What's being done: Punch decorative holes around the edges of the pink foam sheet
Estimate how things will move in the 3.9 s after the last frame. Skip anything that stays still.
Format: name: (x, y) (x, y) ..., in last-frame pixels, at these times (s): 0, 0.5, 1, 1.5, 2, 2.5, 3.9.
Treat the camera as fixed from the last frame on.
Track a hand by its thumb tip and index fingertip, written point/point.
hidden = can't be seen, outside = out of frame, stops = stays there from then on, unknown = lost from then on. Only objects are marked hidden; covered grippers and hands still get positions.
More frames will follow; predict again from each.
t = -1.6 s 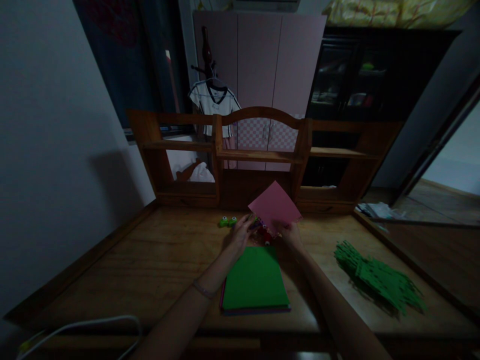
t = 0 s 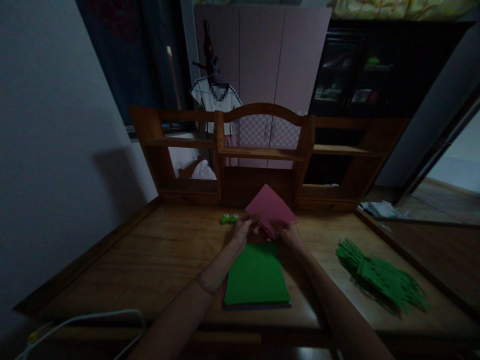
pink foam sheet: (270, 211) (270, 211) (270, 211) (274, 207) (280, 203) (287, 204) (276, 206)
left hand: (258, 218)/(258, 214) (258, 218)/(258, 214) (257, 217)/(257, 214) (254, 213)/(256, 212) (248, 211)/(254, 221) (251, 212)/(253, 224) (259, 215)/(261, 218)
right hand: (274, 222)/(272, 216) (274, 222)/(272, 216) (273, 222)/(270, 216) (276, 220)/(273, 215) (277, 218)/(276, 219) (282, 215)/(278, 216) (273, 219)/(273, 219)

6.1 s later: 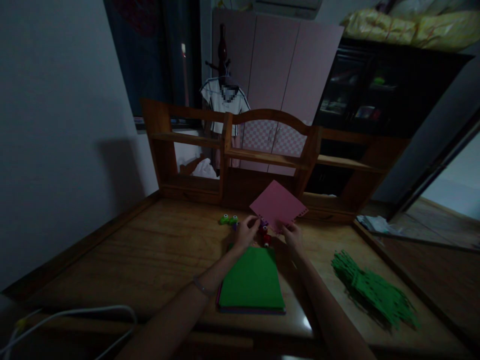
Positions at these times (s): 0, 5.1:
left hand: (259, 220)/(261, 220) (248, 228)/(259, 225)

